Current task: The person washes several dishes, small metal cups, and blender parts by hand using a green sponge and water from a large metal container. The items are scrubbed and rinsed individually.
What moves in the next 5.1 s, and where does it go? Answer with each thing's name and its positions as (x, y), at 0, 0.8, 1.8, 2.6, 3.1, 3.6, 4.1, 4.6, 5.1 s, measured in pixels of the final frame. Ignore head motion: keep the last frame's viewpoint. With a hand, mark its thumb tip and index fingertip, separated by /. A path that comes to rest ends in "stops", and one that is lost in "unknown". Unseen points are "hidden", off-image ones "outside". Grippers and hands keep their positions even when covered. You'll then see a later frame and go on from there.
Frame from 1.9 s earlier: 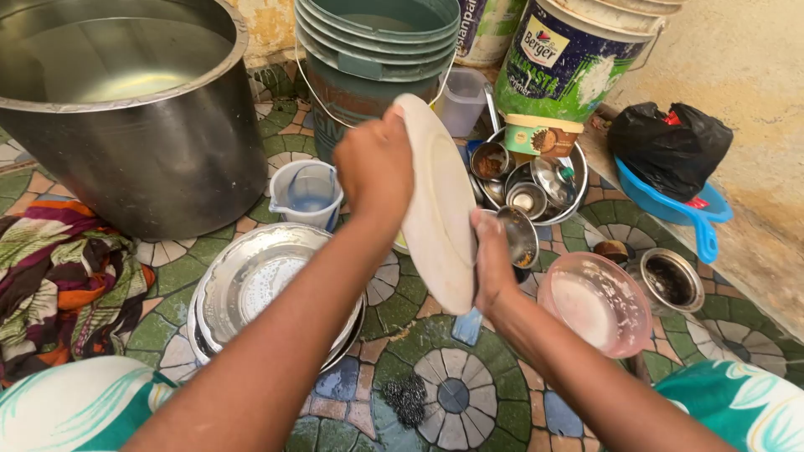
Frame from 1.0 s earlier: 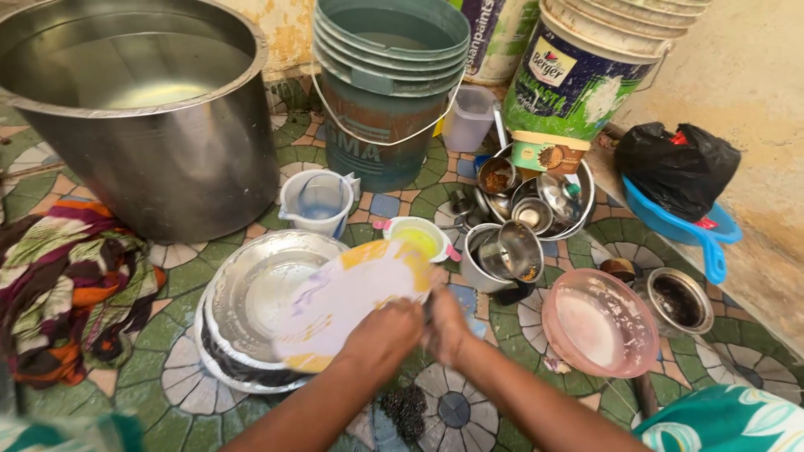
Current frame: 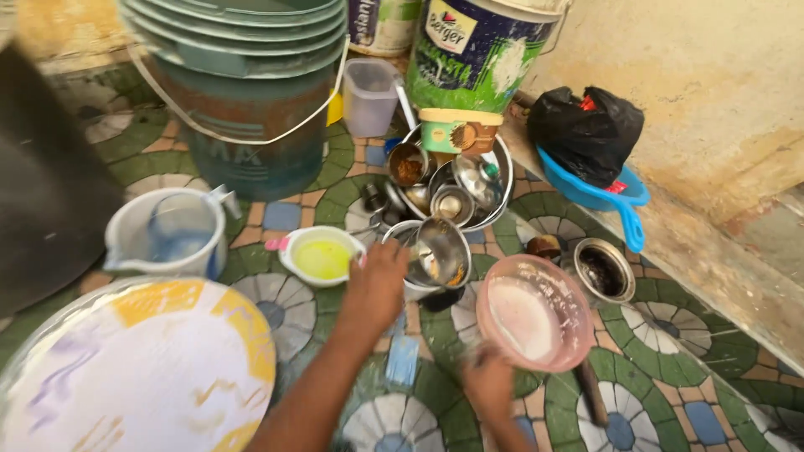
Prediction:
pink plastic bowl: (535, 313) (535, 313) (535, 313) (535, 313) (535, 313) (576, 317) (574, 248) (478, 236) (496, 168)
steel blender jar with black handle: (438, 255) (438, 255) (430, 275) (404, 335) (477, 321) (450, 294) (456, 284) (456, 280) (454, 288)
left hand: (390, 282)/(403, 256) (420, 290)/(437, 257) (388, 276)/(370, 260) (381, 337)/(397, 325) (460, 327)/(450, 296) (432, 304)/(399, 269) (446, 301)/(405, 284) (436, 296)/(429, 288) (404, 249)/(397, 265)
right hand: (466, 361)/(478, 360) (409, 404)/(403, 389) (460, 261)/(461, 247) (519, 278)/(512, 253) (589, 382)/(589, 378) (645, 349)/(638, 356) (646, 246)/(638, 226) (525, 239)/(503, 192) (569, 176)/(551, 121)

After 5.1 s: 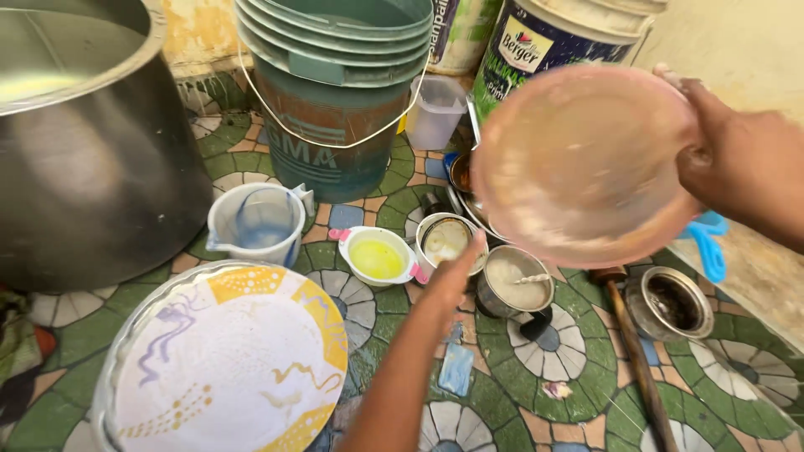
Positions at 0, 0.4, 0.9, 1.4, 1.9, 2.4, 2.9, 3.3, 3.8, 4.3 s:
green sponge: hidden hidden hidden (418, 300) (429, 318) (438, 333) (494, 390) (497, 387) (580, 247) (452, 338)
pink plastic bowl: (590, 166) (461, 226) (381, 210) (347, 108) (309, 149) (333, 156) (373, 242) (390, 239) (465, 258) (464, 261)
small white bowl with pink handles: (378, 256) (378, 256) (378, 256) (378, 256) (399, 282) (433, 326) (510, 420) outside stops
blue soap bar: (456, 369) (456, 369) (466, 393) hidden hidden hidden outside stops
left hand: (479, 243)/(464, 260) (380, 214)/(349, 174) (277, 199)/(255, 159) (247, 107)/(238, 112) (249, 137)/(208, 138) (265, 129)/(214, 151) (357, 223)/(258, 201) (361, 237)/(289, 226) (384, 285)/(352, 242) (364, 239)/(360, 199)
right hand: (668, 177)/(651, 123) (495, 302)/(507, 270) (472, 431)/(485, 385) (423, 316)/(424, 292) (382, 291)/(378, 282) (433, 365)/(425, 349) (487, 399)/(501, 380) (503, 406)/(515, 386) (595, 258)/(607, 241) (455, 405)/(443, 334)

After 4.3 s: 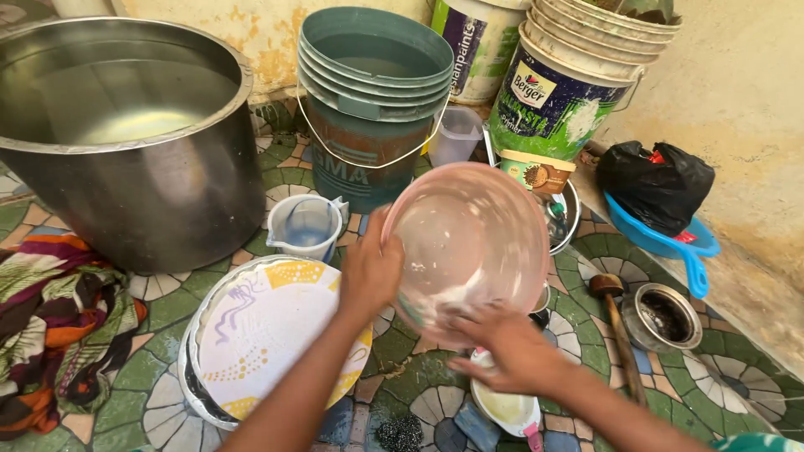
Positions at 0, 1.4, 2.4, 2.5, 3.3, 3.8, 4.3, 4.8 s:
green sponge: (455, 315) (458, 359) (464, 326) (465, 322) (457, 337) (452, 347) (465, 259) (454, 265)
pink plastic bowl: (465, 255) (437, 292) (447, 276) (436, 275) (461, 279) (449, 282) (480, 288) (510, 321)
left hand: (392, 236)/(390, 207) (389, 244)/(367, 247) (391, 248)/(385, 256) (380, 251)/(366, 249) (416, 270)/(382, 259) (379, 251)/(386, 252) (410, 259)/(415, 255) (429, 282)/(433, 274)
right hand: (454, 363)/(448, 313) (472, 364)/(446, 343) (460, 363)/(437, 337) (481, 345)/(448, 327) (414, 331)/(412, 307) (446, 353)/(448, 344) (479, 274)/(479, 263) (465, 276)/(459, 260)

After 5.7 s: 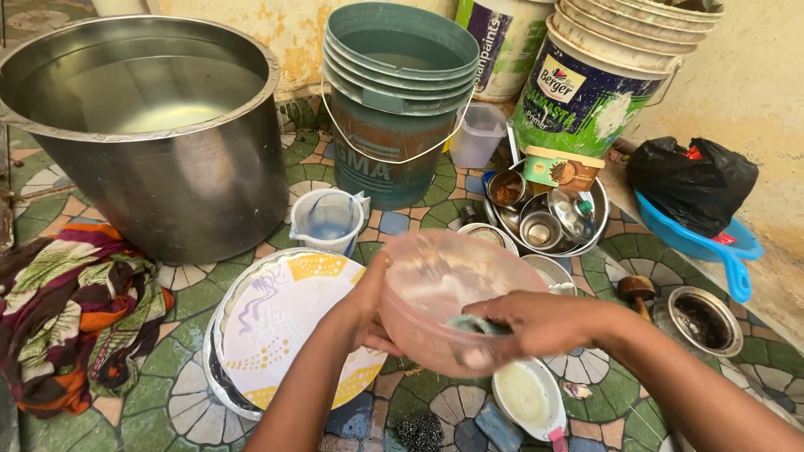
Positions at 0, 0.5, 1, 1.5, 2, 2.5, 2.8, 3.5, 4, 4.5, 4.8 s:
green sponge: (477, 326) (568, 173) (523, 198) (470, 227) (472, 228) (511, 273) (520, 312) (537, 381) hidden hidden hidden
pink plastic bowl: (462, 303) (486, 302) (516, 277) (457, 246) (435, 251) (433, 200) (315, 257) (295, 301) stops
steel tumbler: (540, 231) (540, 231) (540, 231) (540, 231) (540, 231) (540, 231) (540, 231) (540, 231) (540, 231) (550, 223) (516, 225)
left hand: (387, 251)/(403, 286) (472, 262)/(474, 278) (481, 225)/(480, 248) (423, 220)/(432, 237) (384, 212)/(408, 238) (396, 142)/(390, 180) (351, 210)/(315, 216) (423, 187)/(408, 169) (438, 195)/(428, 194) (470, 210)/(466, 204) (500, 260)/(502, 232)
right hand: (490, 363)/(465, 321) (554, 186)/(556, 174) (554, 203)/(529, 196) (452, 269)/(445, 227) (451, 278)/(459, 230) (517, 264)/(504, 256) (564, 372)/(563, 355) (558, 369)/(553, 373) (555, 238)/(574, 236) (564, 225)/(578, 215) (520, 238)/(525, 225)

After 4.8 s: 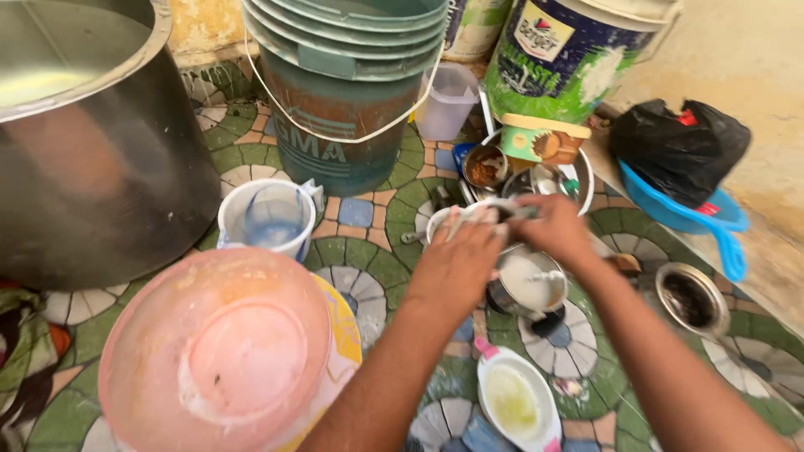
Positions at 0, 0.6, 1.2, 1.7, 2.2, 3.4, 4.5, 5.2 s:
steel tumbler: (509, 211) (434, 319) (405, 305) (430, 284) hidden (443, 318) (413, 303) (397, 289)
steel tumbler: hidden (455, 361) (461, 361) (458, 381) stops
left hand: (495, 266)/(497, 228) (447, 290)/(435, 311) (395, 268)/(386, 280) (400, 260)/(402, 266) (465, 168)/(463, 195) (443, 259)/(436, 275) (406, 249)/(403, 273) (377, 236)/(387, 255)
right hand: (513, 226)/(517, 208) (434, 338)/(434, 301) (451, 386)/(463, 344) (468, 309)/(473, 267) (501, 312)/(501, 235) (434, 372)/(422, 340) (396, 347)/(391, 332) (374, 355)/(370, 328)

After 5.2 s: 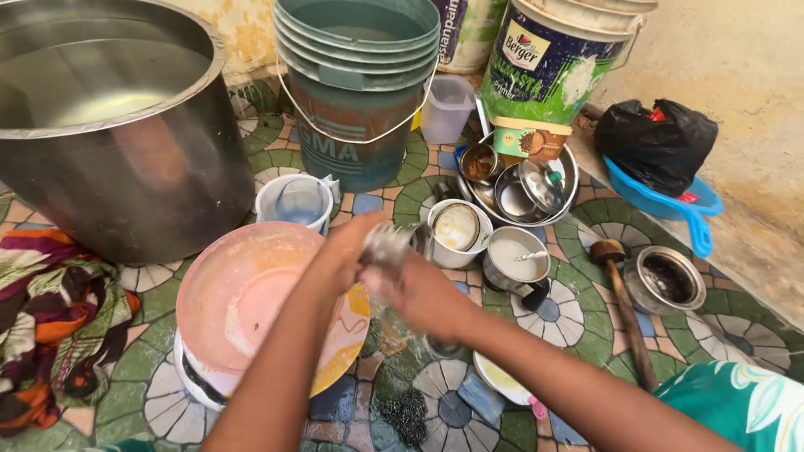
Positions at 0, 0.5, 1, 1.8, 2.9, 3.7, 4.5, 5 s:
green sponge: hidden hidden hidden hidden hidden hidden (444, 275) (562, 266)
steel tumbler: (393, 247) (410, 239) (415, 239) (439, 269) (281, 292) (236, 321) stops
metal spoon: (531, 256) (531, 256) (531, 256) (531, 256) (531, 256) hidden (412, 269) hidden
left hand: (381, 214)/(388, 230) (395, 207)/(401, 219) (395, 204)/(408, 216) (434, 308)/(419, 254) (261, 266)/(255, 305) (433, 229)/(422, 242) (409, 235)/(416, 238) (282, 281)/(281, 279)
right hand: (375, 283)/(373, 270) (385, 260)/(378, 260) (391, 242)/(385, 241) (428, 219)/(412, 244) (531, 272)/(528, 251) (543, 225)/(538, 201) (434, 296)/(425, 271) (552, 273)/(564, 267)

